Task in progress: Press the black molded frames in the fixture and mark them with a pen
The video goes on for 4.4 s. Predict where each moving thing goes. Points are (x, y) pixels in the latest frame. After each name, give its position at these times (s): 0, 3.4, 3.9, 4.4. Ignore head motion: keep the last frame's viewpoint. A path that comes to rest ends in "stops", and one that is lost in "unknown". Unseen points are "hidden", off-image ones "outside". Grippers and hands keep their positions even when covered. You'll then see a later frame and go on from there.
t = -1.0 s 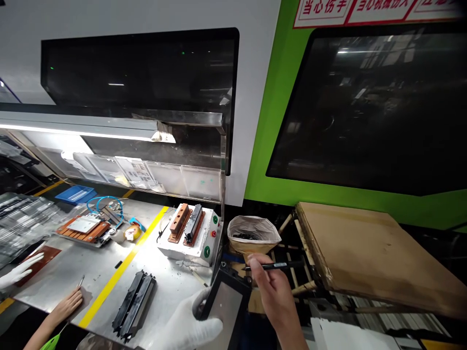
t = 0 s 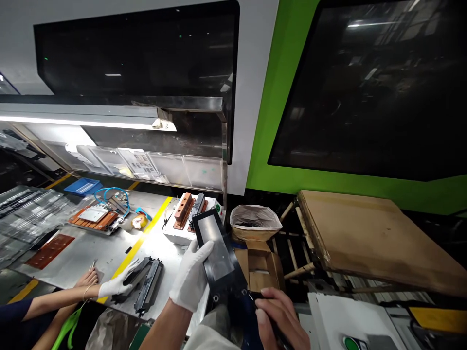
black molded plastic frame: (217, 253) hidden hidden (233, 282)
black pen: hidden (274, 260) (292, 271) (299, 275)

